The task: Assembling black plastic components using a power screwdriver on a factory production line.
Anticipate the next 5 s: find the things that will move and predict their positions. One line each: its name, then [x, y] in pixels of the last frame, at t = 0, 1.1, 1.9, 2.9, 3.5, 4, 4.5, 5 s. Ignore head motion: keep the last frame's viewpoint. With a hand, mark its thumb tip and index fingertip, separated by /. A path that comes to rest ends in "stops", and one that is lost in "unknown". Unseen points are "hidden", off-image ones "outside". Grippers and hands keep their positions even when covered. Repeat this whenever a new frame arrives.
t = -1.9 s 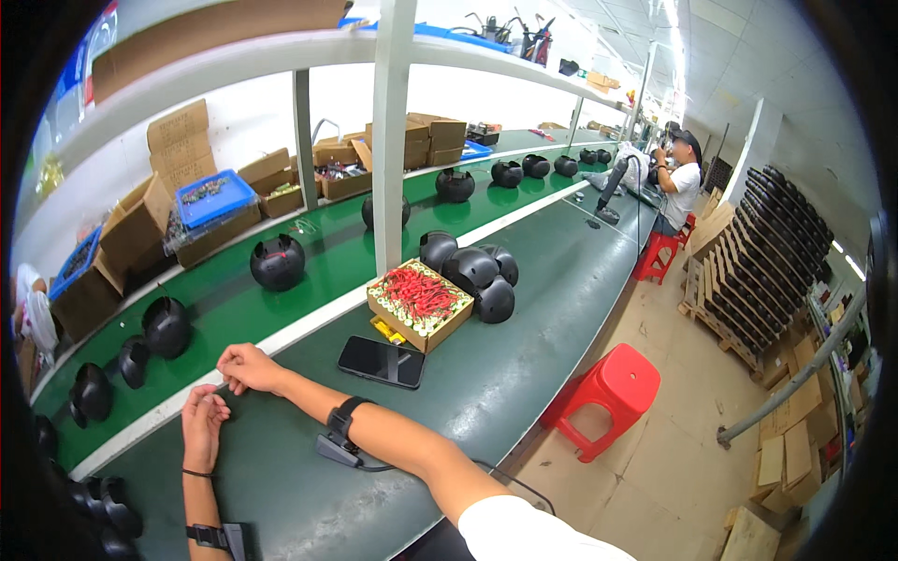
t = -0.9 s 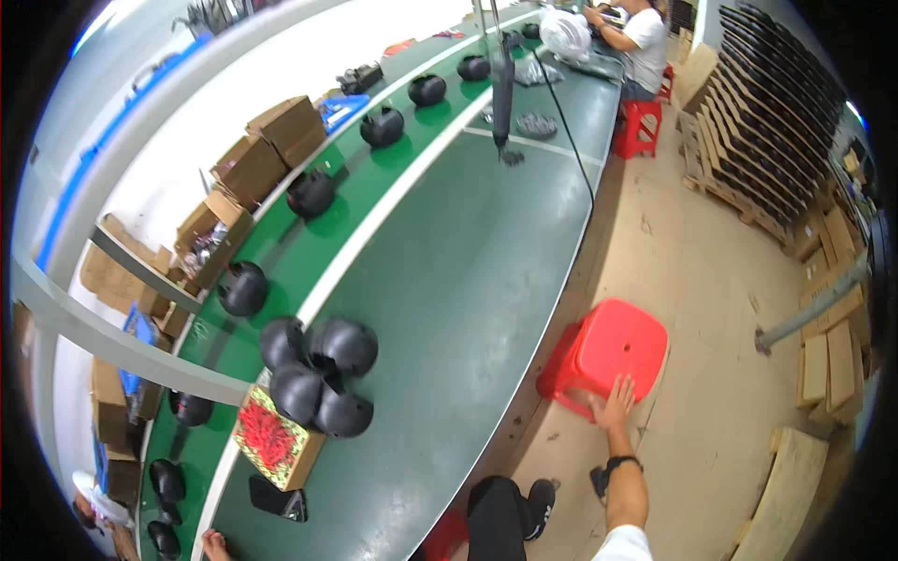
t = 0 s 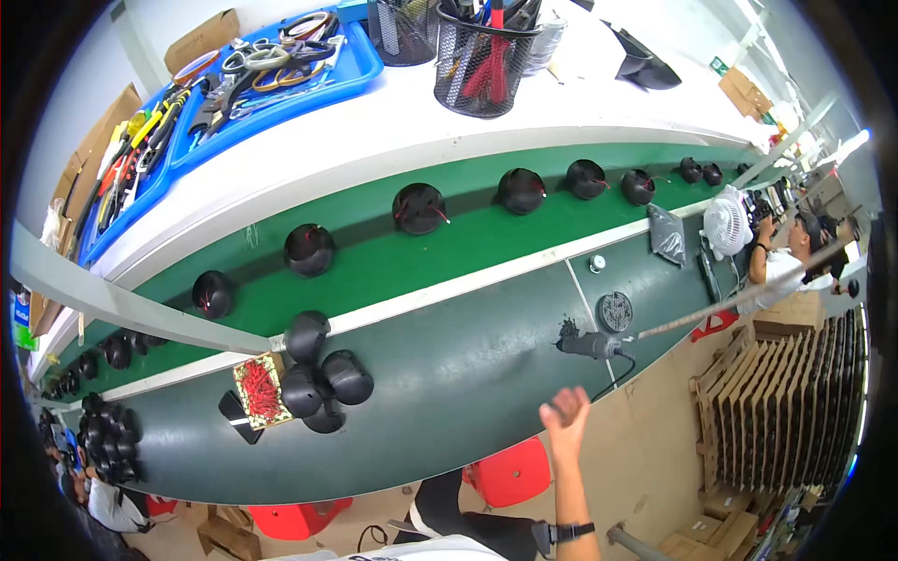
dark grey power screwdriver: [595, 345] [636, 375] [654, 363] [648, 368] [650, 375] [641, 382] stops
left hand: [357, 521]/[356, 514] [451, 521]/[448, 517] [549, 317]/[548, 312] [518, 310]/[516, 306] [555, 360]/[554, 353] [558, 379]/[556, 371] [559, 379]/[557, 371] [547, 355]/[542, 332]
right hand: [541, 412]/[571, 391] [629, 350]/[628, 342] [633, 345]/[639, 338] [626, 343]/[630, 337] [659, 347]/[652, 343] [666, 361]/[656, 354] stops

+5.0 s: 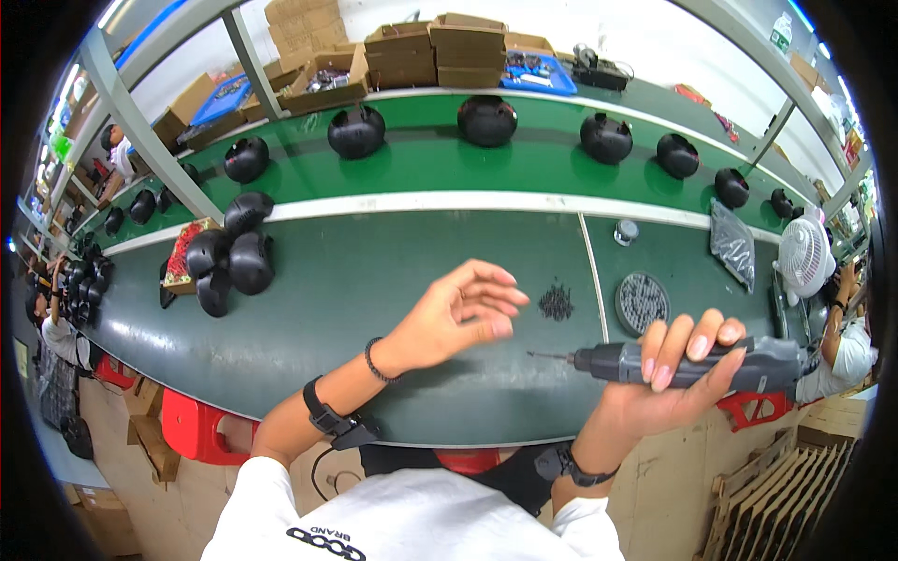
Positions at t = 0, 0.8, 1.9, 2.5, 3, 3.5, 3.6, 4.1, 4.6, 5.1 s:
dark grey power screwdriver: [688, 365] [700, 332] [633, 322] [605, 308] [587, 292] [695, 270] [686, 255] [609, 218] [664, 282] [649, 323]
round black plastic housing with wire: [485, 121] [498, 119] [459, 313] [458, 304] [455, 296] [436, 315] [437, 318] [440, 308] [436, 302] [437, 316]
left hand: [502, 311]/[507, 273] [508, 146]/[518, 99] [478, 369]/[503, 296] [481, 367]/[506, 293] [477, 371]/[501, 294] [424, 389]/[444, 314] [403, 410]/[439, 324] [465, 350]/[475, 301] [493, 348]/[507, 296] [496, 348]/[492, 339]
right hand: [745, 353]/[721, 331] [730, 348]/[717, 322] [677, 280]/[660, 275] [623, 270]/[611, 267] [591, 263]/[578, 266] [697, 236]/[697, 236] [663, 227]/[669, 229] [577, 200]/[583, 208] [697, 243]/[680, 240] [722, 287]/[694, 281]

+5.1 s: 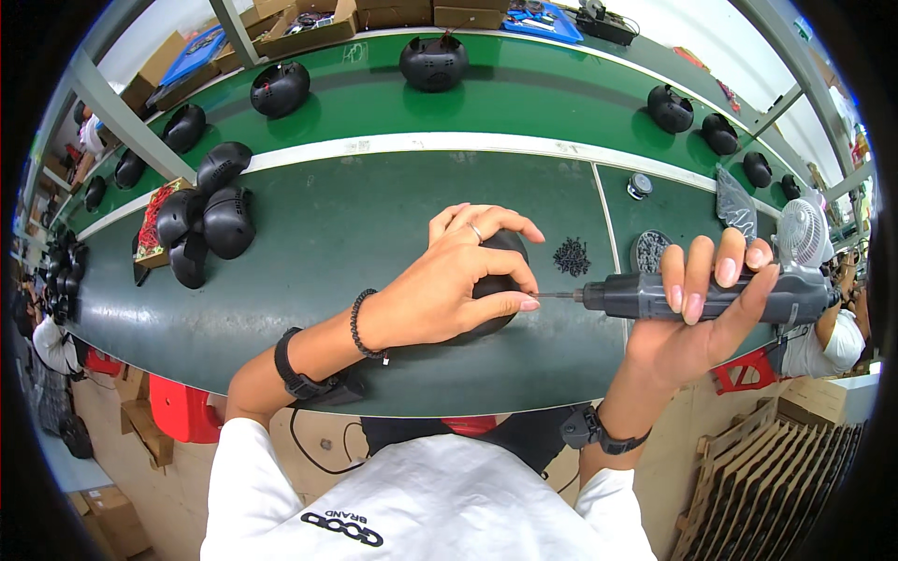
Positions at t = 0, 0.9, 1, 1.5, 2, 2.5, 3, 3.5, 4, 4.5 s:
dark grey power screwdriver: [706, 296] [702, 310] [701, 310] [707, 302] [664, 300] [633, 283] [712, 200] [653, 175] [720, 235] [705, 313]
round black plastic housing with wire: [485, 280] [493, 283] [493, 284] [492, 278] [489, 276] [489, 272] [461, 271] [482, 270] [475, 270] [480, 282]
left hand: [526, 310]/[520, 299] [522, 320]/[520, 307] [522, 323]/[521, 310] [498, 331]/[527, 275] [494, 326]/[526, 268] [494, 324]/[526, 263] [464, 333]/[477, 231] [499, 313]/[497, 219] [504, 318]/[529, 257] [518, 317]/[518, 303]
right hand: [779, 271]/[754, 259] [767, 286]/[741, 269] [762, 284]/[736, 267] [734, 274]/[706, 261] [617, 280]/[637, 260] [544, 276]/[578, 262] [685, 163]/[689, 172] [620, 155]/[628, 164] [724, 192]/[723, 192] [770, 283]/[744, 272]

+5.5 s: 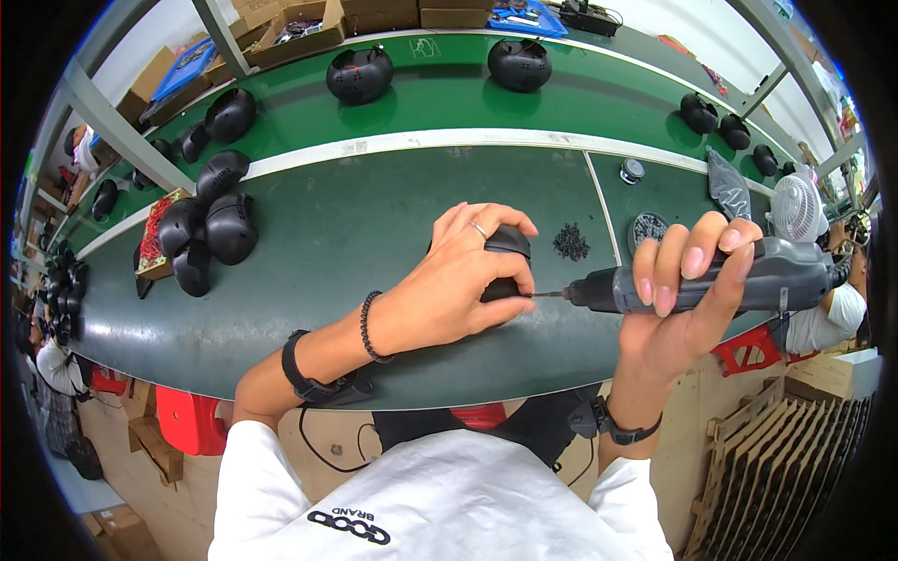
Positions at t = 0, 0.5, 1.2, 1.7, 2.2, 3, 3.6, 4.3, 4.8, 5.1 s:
dark grey power screwdriver: [704, 282] [680, 276] [681, 304] [702, 314] [697, 312] [679, 294] [678, 302] [583, 239] [649, 279] [664, 297]
round black plastic housing with wire: [491, 266] [488, 269] [485, 266] [487, 272] [489, 274] [488, 269] [484, 267] [444, 241] [448, 248] [456, 256]
left hand: [519, 314]/[520, 291] [495, 319]/[528, 250] [501, 326]/[525, 263] [510, 316]/[510, 305] [510, 315]/[509, 306] [492, 317]/[525, 280] [486, 321]/[521, 283] [447, 287]/[481, 245] [456, 314]/[491, 267] [469, 311]/[480, 296]
right hand: [752, 247]/[727, 244] [676, 241]/[673, 229] [710, 279]/[704, 265] [773, 291]/[747, 278] [771, 290]/[742, 274] [692, 256]/[686, 247] [726, 267]/[711, 262] [517, 227]/[534, 227] [641, 238]/[650, 231] [721, 265]/[695, 252]

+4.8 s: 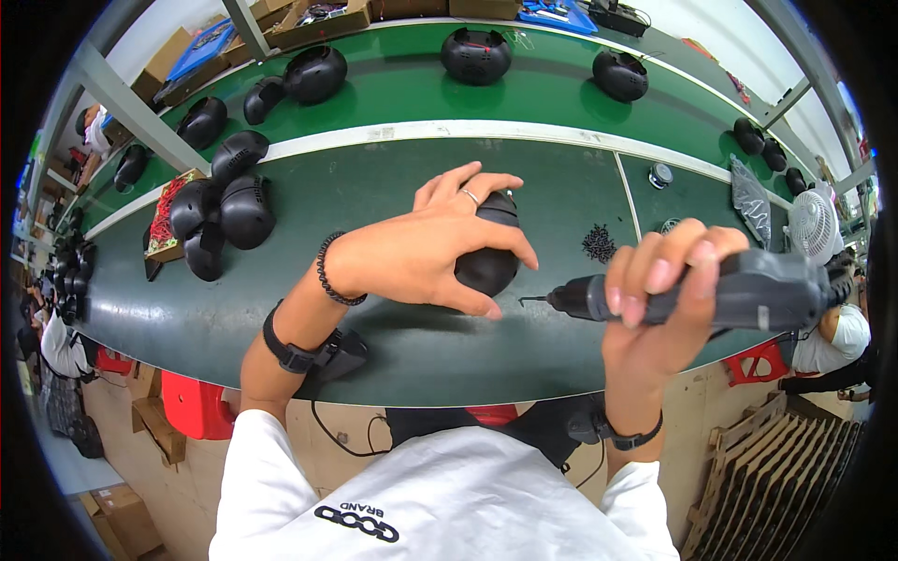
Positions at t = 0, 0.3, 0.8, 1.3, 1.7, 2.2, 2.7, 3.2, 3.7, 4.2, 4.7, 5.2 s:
dark grey power screwdriver: [697, 295] [710, 314] [708, 308] [705, 311] [703, 311] [715, 312] [711, 306] [711, 302] [699, 285] [667, 271] [643, 265] [755, 216]
round black plastic housing with wire: [483, 244] [490, 253] [495, 253] [497, 255] [496, 254] [495, 249] [495, 248] [497, 249] [497, 249] [497, 251] [490, 245] [497, 240]
left hand: [488, 313]/[526, 266] [501, 311]/[513, 295] [506, 310]/[504, 296] [504, 311]/[506, 295] [505, 308]/[506, 295] [510, 303]/[514, 290] [514, 300]/[517, 287] [513, 305]/[521, 282] [496, 295]/[533, 255] [498, 298]/[533, 255] [488, 294]/[531, 242] [511, 287]/[536, 230]
right hand: [694, 253]/[701, 245] [765, 288]/[742, 272] [762, 277]/[738, 265] [761, 276]/[736, 264] [744, 275]/[725, 263] [769, 279]/[747, 268] [767, 276]/[743, 257] [771, 267]/[745, 255] [702, 242]/[702, 230] [643, 240]/[658, 230] [603, 244]/[628, 241] [755, 176]/[754, 176]

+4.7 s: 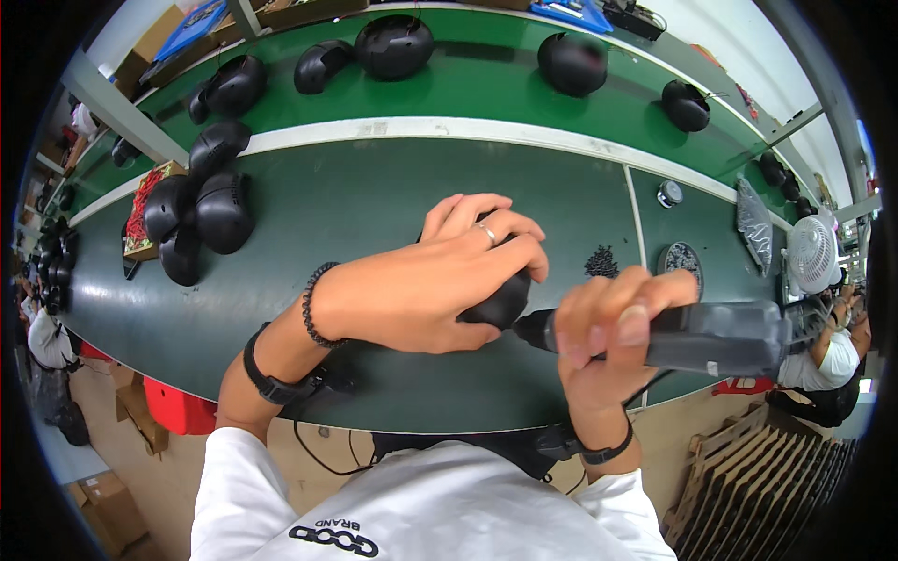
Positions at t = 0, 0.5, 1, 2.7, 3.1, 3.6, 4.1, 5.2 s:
dark grey power screwdriver: [659, 335] [773, 272] [705, 206] [750, 375] [740, 373] [727, 345] [687, 313] [772, 359]
round black plastic housing with wire: [485, 275] [494, 269] [512, 278] [520, 290] [525, 288] [530, 289] [522, 289] [590, 77]
left hand: [481, 327]/[532, 277] [506, 321]/[538, 261] [523, 320]/[547, 261] [533, 350]/[556, 304] [517, 347]/[578, 277] [520, 346]/[580, 285] [510, 349]/[567, 289] [599, 111]/[577, 56]
right hand: [621, 312]/[645, 300] [781, 230]/[779, 228] [680, 173]/[684, 183] [812, 358]/[797, 346] [788, 337]/[770, 323] [750, 301]/[737, 292] [686, 291]/[684, 282] [774, 358]/[759, 327]

